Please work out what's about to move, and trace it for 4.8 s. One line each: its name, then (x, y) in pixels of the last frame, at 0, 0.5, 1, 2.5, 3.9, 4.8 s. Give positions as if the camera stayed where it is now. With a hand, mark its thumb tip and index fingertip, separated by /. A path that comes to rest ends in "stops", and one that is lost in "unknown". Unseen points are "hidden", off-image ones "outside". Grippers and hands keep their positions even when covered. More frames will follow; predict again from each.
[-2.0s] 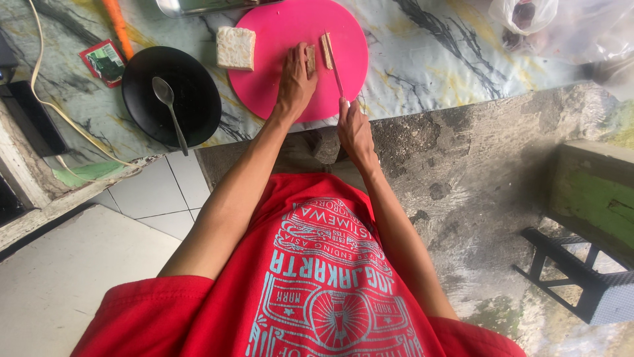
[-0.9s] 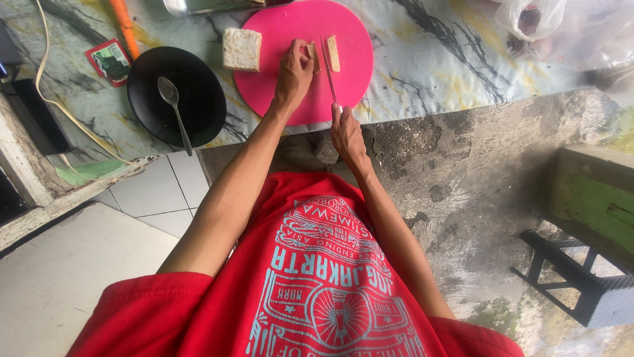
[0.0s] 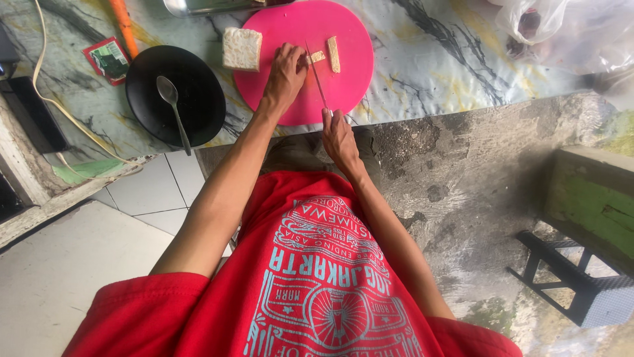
left hand: (308, 62)/(304, 49) (316, 62)/(303, 52) (312, 56)/(304, 36) (313, 60)/(306, 33) (307, 67)/(293, 59) (303, 73)/(300, 68)
right hand: (326, 123)/(326, 105) (332, 120)/(333, 100) (326, 116)/(325, 96) (319, 105)/(330, 94) (334, 122)/(332, 107) (334, 128)/(332, 109)

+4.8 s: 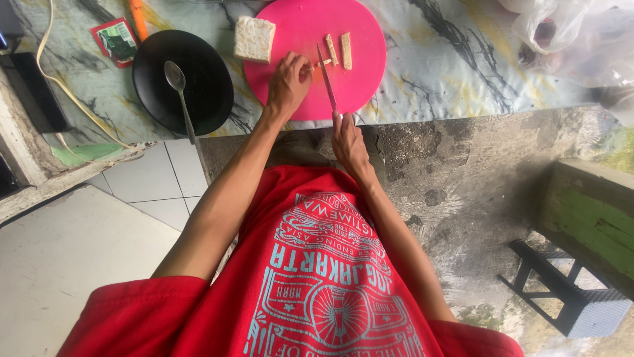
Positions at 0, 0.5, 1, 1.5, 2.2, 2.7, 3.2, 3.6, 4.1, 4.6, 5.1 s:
kitchen knife: (331, 95) (363, 96) (368, 99) (341, 94) (336, 90) (369, 95) (374, 94) (380, 96) (360, 88) (349, 94) (346, 87)
tempeh strip: (347, 51) (347, 51) (347, 51) (347, 51) (347, 51) (347, 51) (347, 51) (339, 55) (330, 52) (336, 54) (336, 55)
left hand: (313, 69)/(311, 63) (328, 60)/(327, 54) unknown
right hand: (341, 127)/(340, 108) (365, 130)/(365, 111) (366, 131)/(368, 112) (351, 127)/(350, 109) (340, 120)/(345, 107) (369, 128)/(372, 105) (371, 127)/(375, 104) (374, 125)/(380, 104) (361, 118)/(360, 97) (352, 121)/(350, 102) (347, 115)/(347, 95)

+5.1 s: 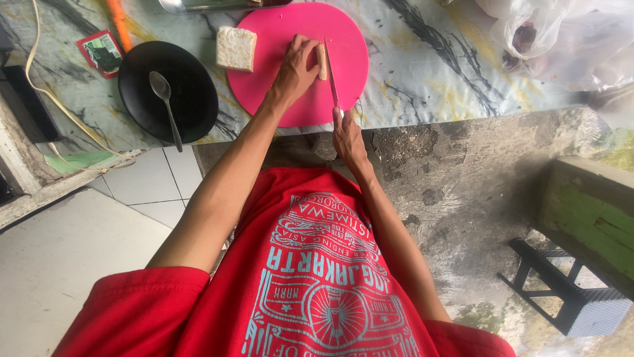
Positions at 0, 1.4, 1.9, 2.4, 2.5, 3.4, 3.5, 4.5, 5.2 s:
kitchen knife: (334, 92) (328, 96) (328, 96) (329, 92) (330, 90) (344, 81) (343, 86) (327, 91) (366, 98)
tempeh strip: (322, 61) (323, 63) (324, 64) (324, 63) (324, 63) (320, 61) (317, 59) (319, 61) (304, 40)
left hand: (322, 65)/(324, 38) (323, 64)/(324, 40) (323, 65)/(324, 40) (325, 65)/(326, 42) (325, 64)/(326, 40) (326, 56)/(314, 36) (317, 50)/(311, 26) (315, 64)/(311, 59) (312, 32)/(314, 22)
right hand: (336, 120)/(335, 100) (325, 124)/(329, 106) (327, 123)/(331, 103) (331, 119)/(333, 98) (332, 115)/(334, 94) (343, 108)/(347, 88) (344, 115)/(349, 92) (333, 120)/(335, 101) (362, 128)/(365, 107)

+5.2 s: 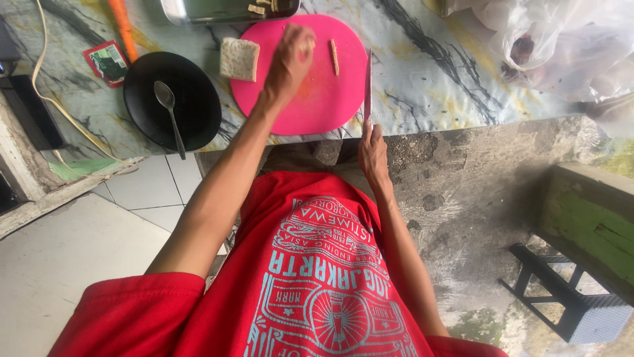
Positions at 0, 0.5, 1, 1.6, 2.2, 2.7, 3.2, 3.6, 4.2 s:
kitchen knife: (368, 104) (368, 109) (336, 102) (343, 98) (370, 111) (356, 113) (327, 108) (338, 87) (339, 84)
white tempeh block: (240, 60) (240, 60) (240, 60) (240, 60) (240, 60) (240, 60) (209, 81) (223, 89) (283, 131)
thin tempeh strip: (335, 58) (335, 58) (324, 63) (325, 65) (319, 75) hidden hidden hidden hidden
left hand: (315, 40)/(317, 30) (327, 40)/(342, 38) (318, 60)/(316, 59) (323, 68)/(320, 62) (318, 71)/(324, 60) outside (245, 86)/(198, 49) (245, 89)/(220, 71) (286, 134)/(272, 116)
right hand: (364, 134)/(367, 113) (364, 137)/(367, 116) (341, 130)/(342, 110) (349, 128)/(350, 105) (367, 136)/(369, 126) (360, 138)/(356, 119) (336, 124)/(342, 119) (341, 98)/(351, 89) (303, 124)/(299, 118)

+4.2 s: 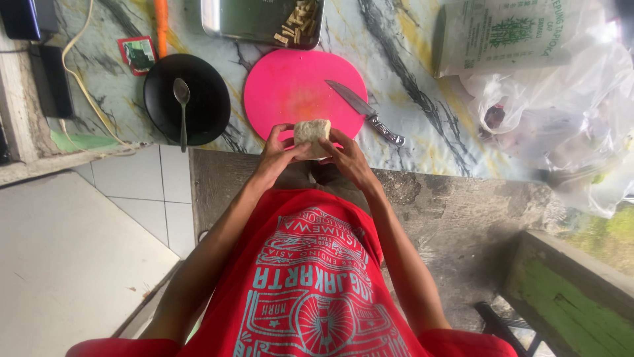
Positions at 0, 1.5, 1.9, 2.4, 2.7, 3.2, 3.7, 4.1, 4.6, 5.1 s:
kitchen knife: (366, 110) (334, 134) (342, 133) (349, 138) (348, 140) (330, 130) (322, 134) (320, 136) (324, 132) (321, 137)
white tempeh block: (312, 139) (297, 99) (306, 104) stops
left hand: (306, 146)/(294, 127) (305, 115)/(300, 71) (292, 85)/(280, 54) (289, 107)/(282, 67) (289, 94)/(286, 59) (316, 124)/(321, 83) (317, 123)/(321, 86) (318, 124)/(317, 90) stops
right hand: (326, 139)/(321, 134) (335, 145)/(342, 148) (341, 141)/(351, 142) (342, 148)/(374, 127) (340, 154)/(364, 134) (332, 148)/(335, 155) (318, 156)/(320, 144) (314, 163)/(320, 145) (319, 149)/(326, 155) (315, 156)/(327, 151)

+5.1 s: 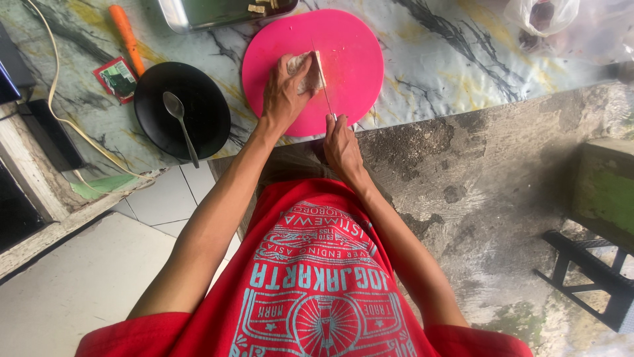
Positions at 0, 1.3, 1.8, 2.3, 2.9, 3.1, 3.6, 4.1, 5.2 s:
kitchen knife: (328, 100) (326, 98) (330, 102) (331, 97) (349, 97) (345, 95) (338, 90) stops
white tempeh block: (305, 72) (305, 73) (304, 72) (276, 62) (253, 55) stops
left hand: (318, 92)/(310, 51) (319, 92)/(314, 47) (319, 92)/(312, 44) (296, 80)/(281, 33) (334, 80)/(330, 32) (330, 82)/(329, 38) (327, 79)/(324, 34) stops
right hand: (327, 125)/(339, 115) (336, 117)/(330, 100) (335, 127)/(335, 106) (336, 123)/(337, 100) (353, 122)/(350, 101) (350, 120)/(347, 98) (340, 118)/(340, 92) (335, 120)/(341, 93) (343, 116)/(344, 93)

